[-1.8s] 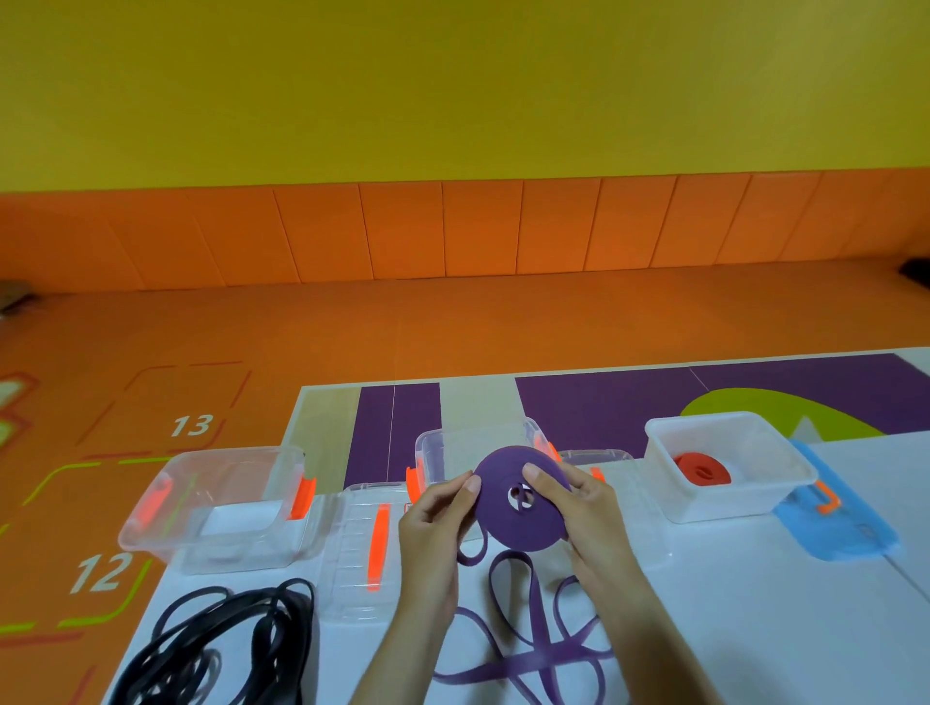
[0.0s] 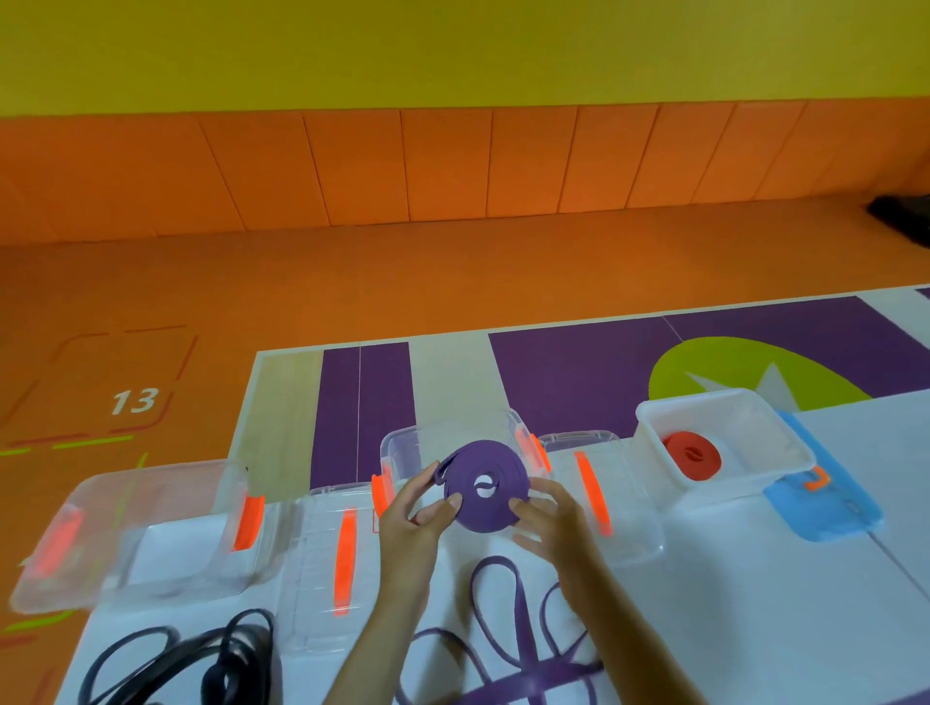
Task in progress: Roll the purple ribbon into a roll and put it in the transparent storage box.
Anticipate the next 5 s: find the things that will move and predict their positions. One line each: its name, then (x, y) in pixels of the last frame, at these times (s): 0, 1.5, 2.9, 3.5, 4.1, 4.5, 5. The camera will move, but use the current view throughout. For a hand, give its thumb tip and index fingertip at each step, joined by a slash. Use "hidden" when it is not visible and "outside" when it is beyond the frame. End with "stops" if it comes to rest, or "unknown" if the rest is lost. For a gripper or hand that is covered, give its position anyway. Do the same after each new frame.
purple ribbon: (526, 669) (526, 669) (534, 678) (538, 646) (555, 650) (530, 649) (517, 638)
left hand: (464, 499)/(449, 464) (458, 480)/(439, 469) (448, 650)/(464, 643) (568, 689)/(542, 616) (535, 569)/(557, 547) (477, 638)/(498, 603) (391, 639)/(415, 603)
right hand: (515, 506)/(519, 488) (511, 512)/(511, 518) (528, 688)/(537, 654) (563, 650)/(565, 636) (572, 595)/(567, 576) (584, 625)/(580, 603) (611, 606)/(608, 617)

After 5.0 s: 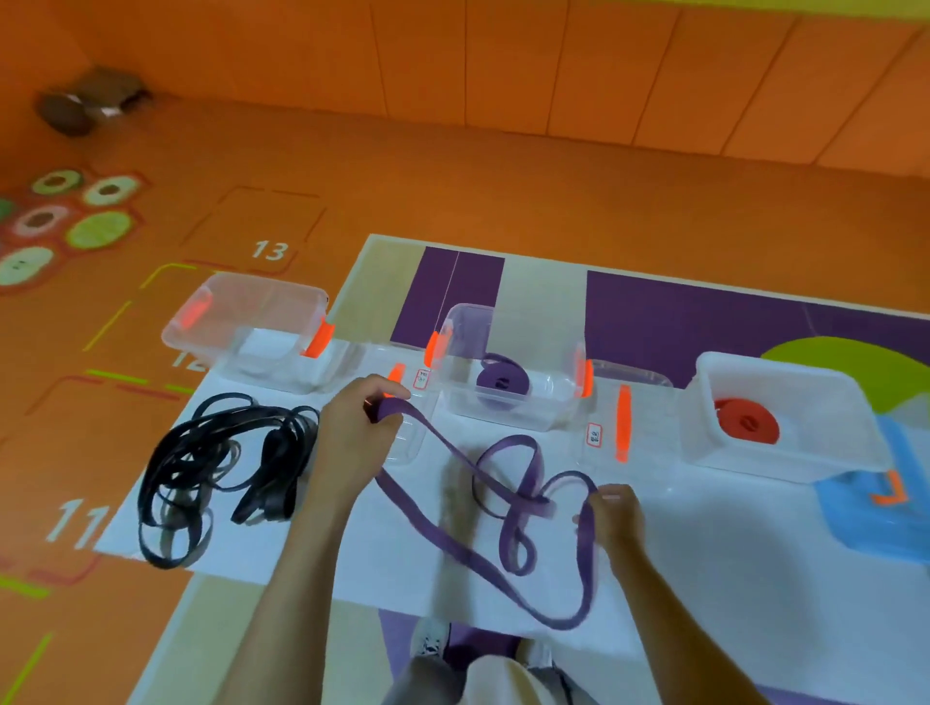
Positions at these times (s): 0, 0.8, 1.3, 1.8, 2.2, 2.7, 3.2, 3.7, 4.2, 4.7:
purple ribbon: (501, 501) (433, 475) (410, 479) (388, 486) (389, 501) (395, 495) (400, 482) (399, 478) (397, 472) (406, 484)
left hand: (386, 423)/(409, 402) (413, 389)/(403, 385) (396, 364)/(394, 363) (381, 385)/(380, 365) (409, 424)/(408, 382) (398, 403)/(396, 386) (400, 390)/(391, 376) (387, 388)/(380, 377) (396, 388)/(393, 376) (412, 408)/(422, 382)
right hand: (593, 507)/(586, 513) (410, 449)/(425, 390) (395, 406)/(405, 365) (406, 413)/(371, 380) (404, 397)/(412, 388) (438, 383)/(433, 381) (427, 373)/(432, 381) (404, 386)/(413, 387) (416, 390)/(407, 389) (420, 391)/(429, 409)

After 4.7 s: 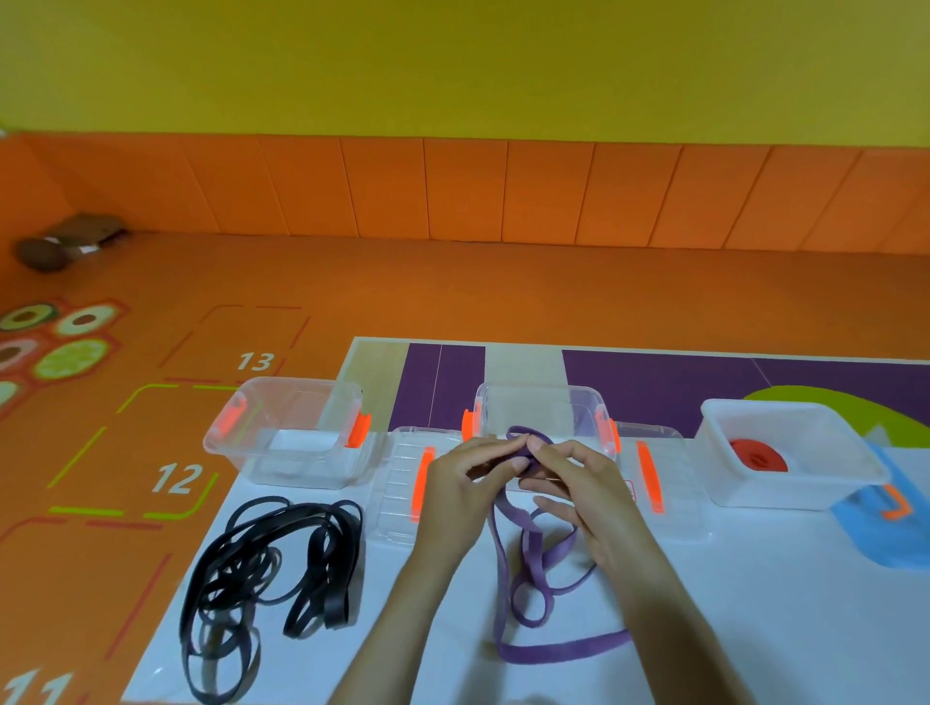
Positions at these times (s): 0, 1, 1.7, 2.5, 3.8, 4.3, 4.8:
purple ribbon: (523, 531) (516, 478) (527, 485) (522, 480) (522, 469) (518, 461) (510, 461)
left hand: (515, 459)/(523, 434) (506, 463)/(502, 442) (531, 470)/(524, 440) (517, 472)/(513, 449) (521, 464)/(514, 438) stops
right hand: (529, 440)/(529, 459) (521, 464)/(506, 470) (544, 451)/(532, 452) (529, 444)/(548, 463) (537, 443)/(520, 455) (541, 438)/(520, 446) (529, 437)/(509, 446)

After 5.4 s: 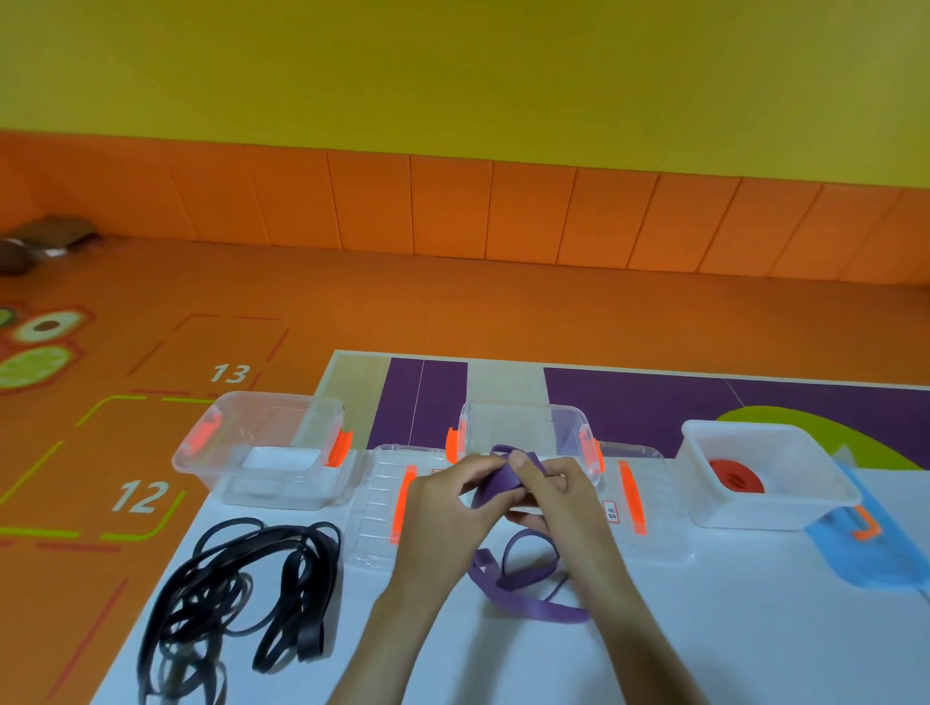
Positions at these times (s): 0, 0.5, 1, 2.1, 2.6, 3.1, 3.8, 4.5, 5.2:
purple ribbon: (503, 483) (508, 482) (510, 487) (525, 481) (531, 476) (529, 470) (526, 463) (523, 466) (516, 466)
left hand: (516, 488)/(514, 468) (515, 495)/(512, 471) (516, 496)/(515, 471) (532, 496)/(525, 467) (534, 486)/(525, 457) (534, 488)/(525, 458) (532, 478)/(524, 461) (523, 484)/(516, 454) (517, 477)/(507, 447)
right hand: (514, 456)/(522, 471) (517, 462)/(538, 461) (507, 474)/(521, 466) (535, 455)/(549, 453) (543, 453)/(557, 453) (544, 451)/(556, 452) (537, 445)/(544, 446) (532, 455)/(558, 439) (513, 460)/(537, 439)

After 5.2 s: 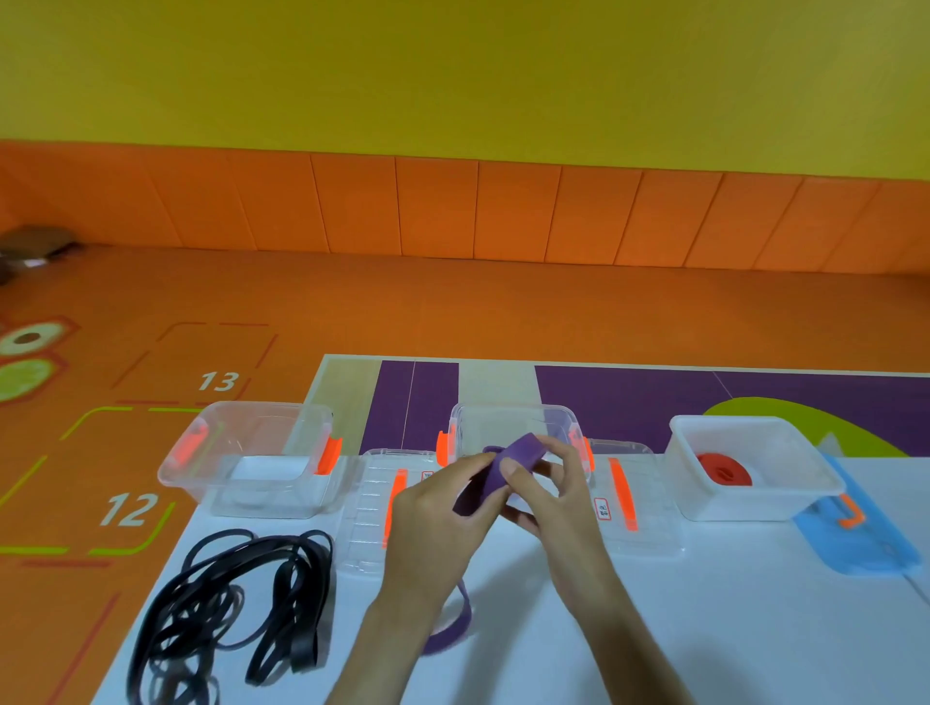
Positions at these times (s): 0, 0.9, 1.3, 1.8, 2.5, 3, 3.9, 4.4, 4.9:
purple ribbon: (503, 471) (515, 463) (513, 463) (512, 469) (501, 478) (505, 480) (507, 480) stops
right hand: (499, 465)/(523, 443) (498, 466)/(536, 430) (500, 463)/(535, 427) (507, 475)/(540, 429) (504, 460)/(520, 446) (506, 474)/(529, 440) (522, 462)/(515, 463) (556, 452)/(532, 466) (547, 452)/(523, 469)

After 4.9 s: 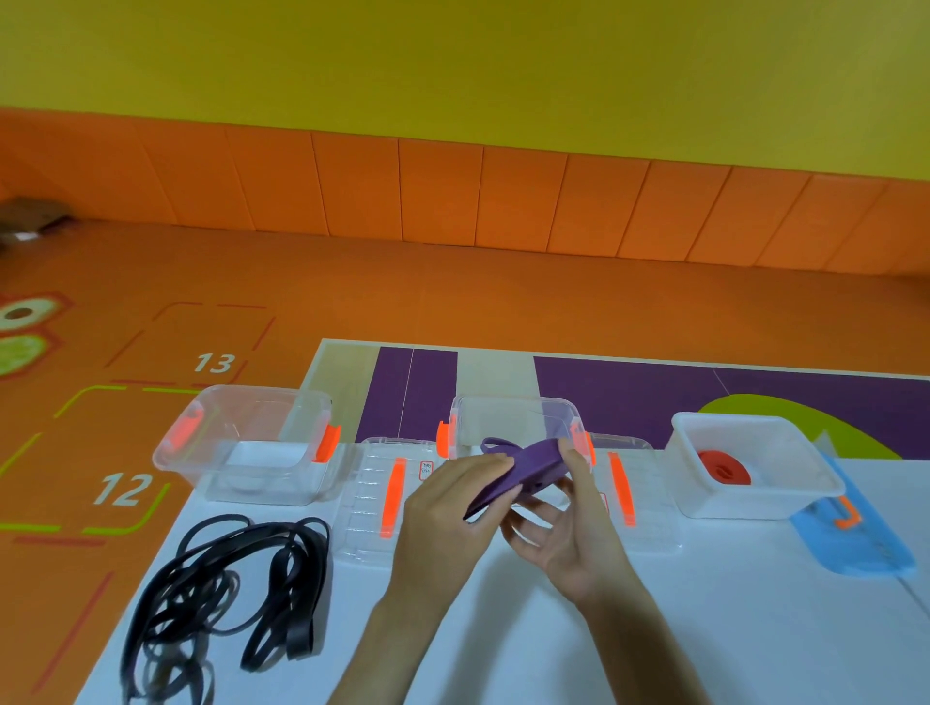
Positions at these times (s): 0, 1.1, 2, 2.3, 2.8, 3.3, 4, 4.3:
purple ribbon: (520, 474) (533, 497) (552, 434) (533, 424) (513, 446) (511, 457) stops
left hand: (505, 486)/(500, 455) (507, 477)/(511, 450) (563, 460)/(521, 426) (536, 439)/(512, 424) (488, 443)/(490, 441) (494, 455)/(486, 443) (466, 497)/(470, 482) (434, 537)/(438, 523)
right hand: (554, 449)/(529, 464) (569, 495)/(560, 485) (573, 453)/(581, 442) (554, 440)/(558, 429) (533, 462)/(540, 451) (525, 463)/(534, 467) (531, 473)/(528, 465) (526, 545)/(522, 532)

